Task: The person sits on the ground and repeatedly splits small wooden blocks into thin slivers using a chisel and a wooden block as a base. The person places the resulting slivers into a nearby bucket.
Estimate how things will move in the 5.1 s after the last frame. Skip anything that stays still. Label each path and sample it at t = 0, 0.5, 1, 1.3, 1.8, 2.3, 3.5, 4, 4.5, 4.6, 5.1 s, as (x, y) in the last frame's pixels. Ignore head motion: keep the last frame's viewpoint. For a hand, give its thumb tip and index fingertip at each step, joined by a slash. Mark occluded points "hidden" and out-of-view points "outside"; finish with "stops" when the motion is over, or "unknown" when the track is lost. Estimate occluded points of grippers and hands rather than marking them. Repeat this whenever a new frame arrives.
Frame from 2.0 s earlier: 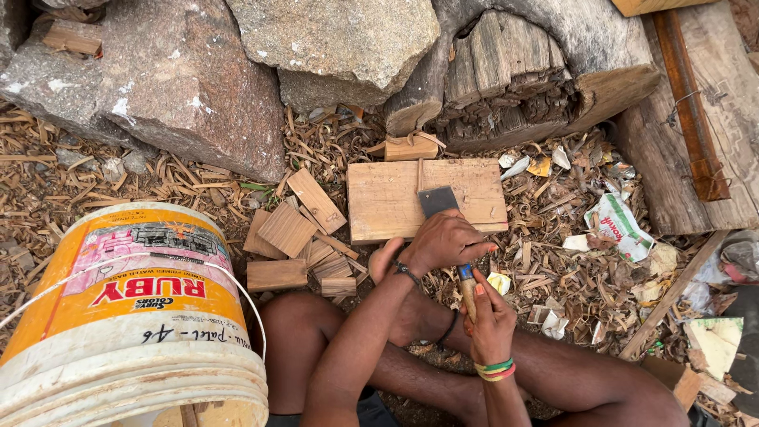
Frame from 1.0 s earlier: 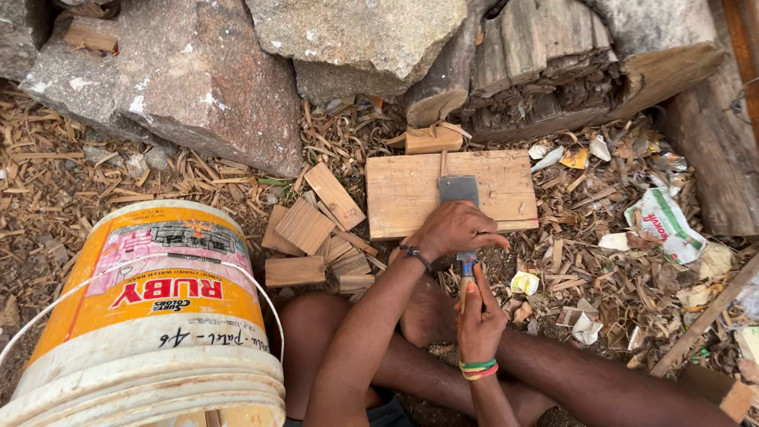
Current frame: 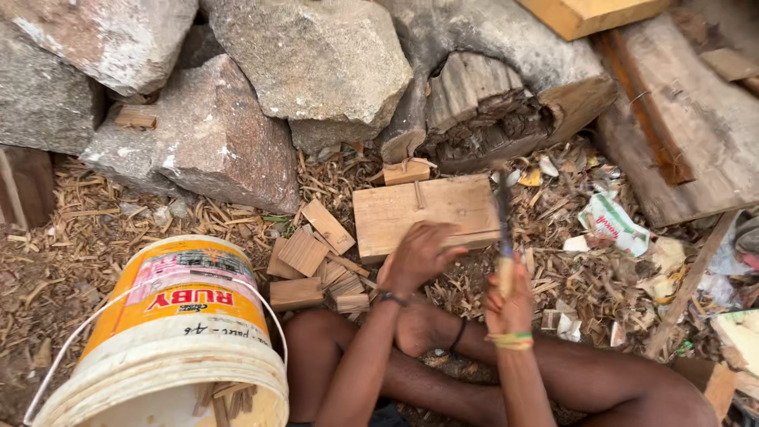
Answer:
wide-bladed chisel with wooden handle: (504, 234) (500, 262) (478, 266) (472, 269) (457, 266) (457, 260) (446, 217) (479, 254) (462, 258) (462, 257) (454, 242)
left hand: (463, 249)/(458, 229) (428, 218)/(423, 200) (424, 212)/(422, 185) (432, 220)/(421, 183) (491, 264)/(476, 260) (489, 256)/(466, 260) (475, 221)/(458, 221) (515, 259)/(502, 257) (500, 254)/(481, 257) (499, 254)/(479, 257) (493, 247)/(468, 249)
right hand: (521, 264)/(504, 249) (517, 297)/(514, 282) (496, 304)/(495, 288) (488, 304)/(489, 289) (479, 298)/(475, 285) (480, 292)/(473, 281) (457, 250)/(455, 238) (498, 287)/(495, 273) (487, 289)/(481, 277) (487, 287)/(480, 276) (473, 280)/(470, 266)

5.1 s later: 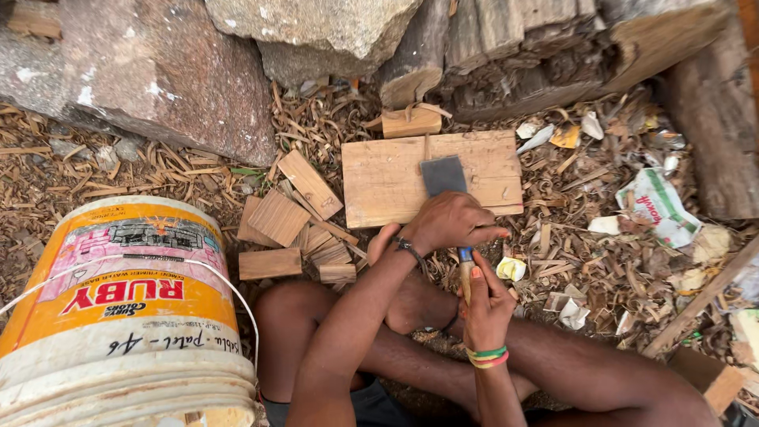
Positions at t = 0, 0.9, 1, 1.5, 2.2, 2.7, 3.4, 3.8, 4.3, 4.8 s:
wide-bladed chisel with wooden handle: (458, 225) (516, 229) (508, 252) (483, 261) (485, 263) (466, 248) (457, 241) stops
thin wooden sliver: (427, 149) (427, 149) (425, 168) (427, 162) stops
left hand: (504, 239)/(474, 235) (459, 211)/(453, 190) (445, 202)/(436, 174) (438, 196)/(430, 171) (440, 193)/(424, 147) (506, 260)/(481, 256) (495, 249)/(478, 243) (494, 246)/(471, 242) (496, 239)/(479, 233) (500, 227)/(475, 231)
right hand: (476, 272)/(474, 253) (517, 272)/(522, 253) (511, 295)/(516, 273) (491, 305)/(498, 283) (495, 306)/(500, 284) (481, 297)/(485, 277) (468, 293)/(473, 272) (469, 292)/(474, 271) (470, 289)/(474, 268) (474, 280)/(476, 259)

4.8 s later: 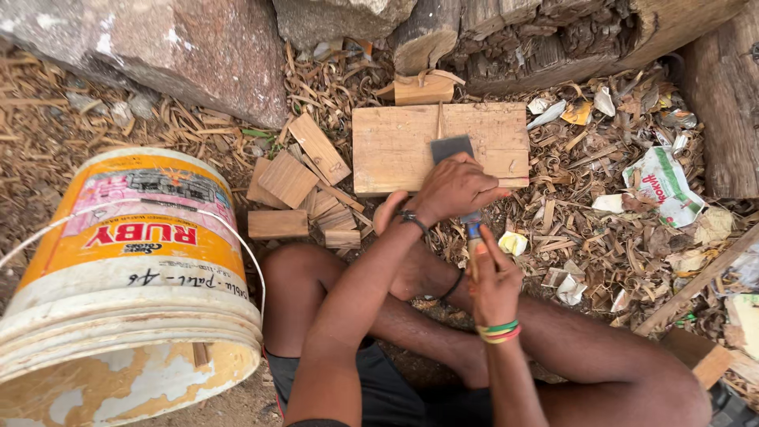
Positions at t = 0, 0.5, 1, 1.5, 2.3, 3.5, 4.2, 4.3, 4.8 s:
wide-bladed chisel with wooden handle: (466, 203) (457, 199) (456, 191) (482, 190) (476, 211) (469, 191) (551, 218) (533, 225) (541, 230)
left hand: (509, 195)/(483, 198) (498, 199)/(483, 191) (498, 192)/(484, 188) (524, 209)/(498, 199) (518, 218)/(490, 217) (513, 205)/(478, 197) (467, 176)/(460, 154) (454, 167)/(449, 136) (458, 160)/(457, 122)
right hand: (479, 246)/(482, 226) (465, 248)/(470, 225) (463, 237)/(465, 214) (492, 234)/(496, 216) (499, 253)/(495, 233) (480, 237)/(479, 216) (552, 260)/(553, 240) (541, 272)/(542, 251) (550, 278)/(552, 257)

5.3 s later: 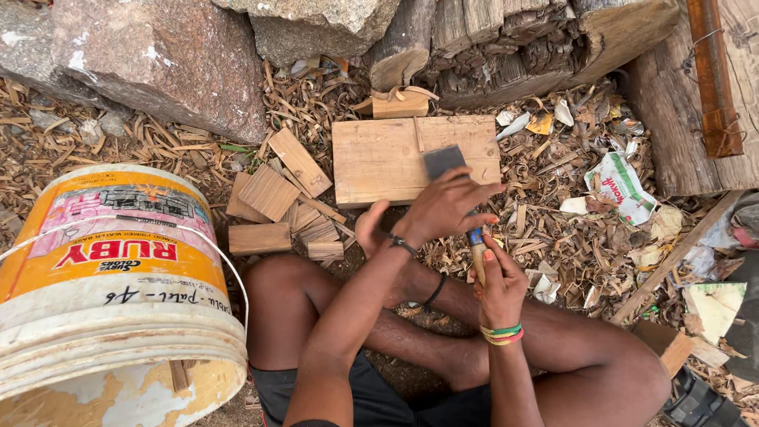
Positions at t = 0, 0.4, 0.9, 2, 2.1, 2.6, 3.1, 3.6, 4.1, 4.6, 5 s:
wide-bladed chisel with wooden handle: (465, 213) (520, 187) (599, 232) (443, 185) (441, 187) (447, 193) (432, 205) (426, 216) stops
thin wooden sliver: (417, 134) (417, 134) (424, 158) hidden hidden hidden hidden hidden hidden hidden hidden
left hand: (494, 223)/(503, 186) (466, 179)/(462, 146) (416, 167)/(408, 164) outside outside (315, 348)/(319, 340) (233, 402)/(221, 391) (97, 333)/(80, 322) (112, 285)/(88, 273) (165, 348)/(157, 328) (47, 272)/(41, 267)
right hand: (489, 253)/(487, 237) (524, 238)/(524, 221) (582, 273)/(588, 257) (452, 231)/(457, 218) (447, 229)/(453, 215) (442, 231)/(446, 225) (428, 250)/(431, 250) (423, 257)/(425, 255) stops

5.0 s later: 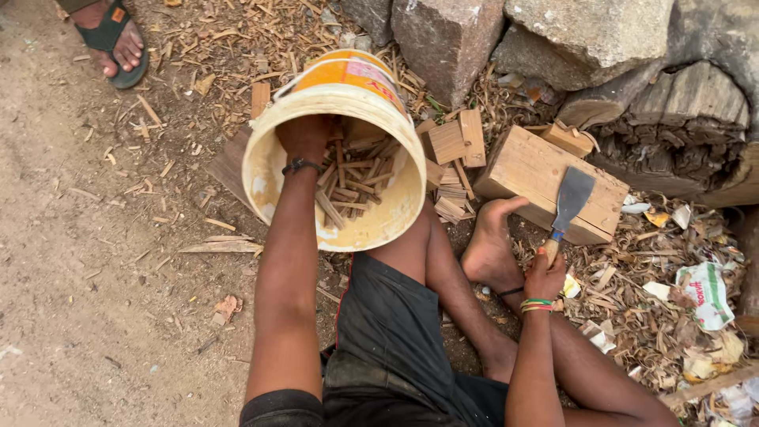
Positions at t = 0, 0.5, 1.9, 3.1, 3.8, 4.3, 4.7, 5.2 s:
wide-bladed chisel with wooden handle: (563, 217) (562, 216) (576, 195) (578, 197) (599, 204) (645, 244) (604, 235) (598, 233)
small wooden stick: hidden (317, 126) (570, 123) (509, 172) (552, 172) (573, 149) (579, 157) (574, 156)
left hand: (319, 104)/(315, 100) (319, 140)/(302, 119) (564, 138)/(558, 129) (505, 187)/(501, 178) (549, 183)/(540, 173) (573, 169)/(563, 157) (590, 171)/(565, 157) (550, 179)/(551, 157)
right hand: (542, 247)/(540, 251) (541, 245)/(542, 248) (555, 211)/(549, 215) (568, 230)/(586, 223) (589, 234)/(606, 230) (624, 267)/(631, 265) (588, 261)/(588, 259) (580, 261)/(578, 259)

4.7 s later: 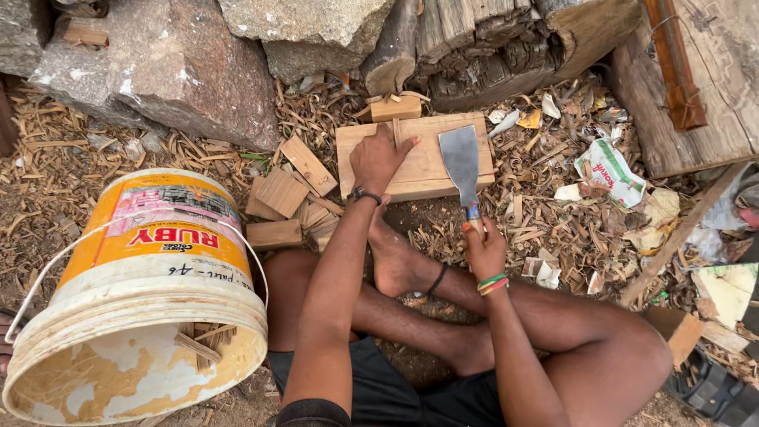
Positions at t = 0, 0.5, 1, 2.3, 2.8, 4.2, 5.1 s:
wide-bladed chisel with wooden handle: (467, 191) (462, 192) (457, 198) (437, 212) (428, 207) (414, 193) (414, 191)
left hand: (414, 142)/(386, 140) (382, 174)/(369, 154) (473, 237)/(462, 182) (478, 213)/(477, 205) (468, 210)/(449, 212) (458, 188)/(435, 189) (456, 190)/(436, 193)
right hand: (467, 226)/(468, 221) (462, 230)/(460, 226) (454, 237)/(456, 235) (452, 245)/(453, 227) (450, 240)/(447, 227) (425, 225)/(426, 210) (425, 225)/(427, 209)

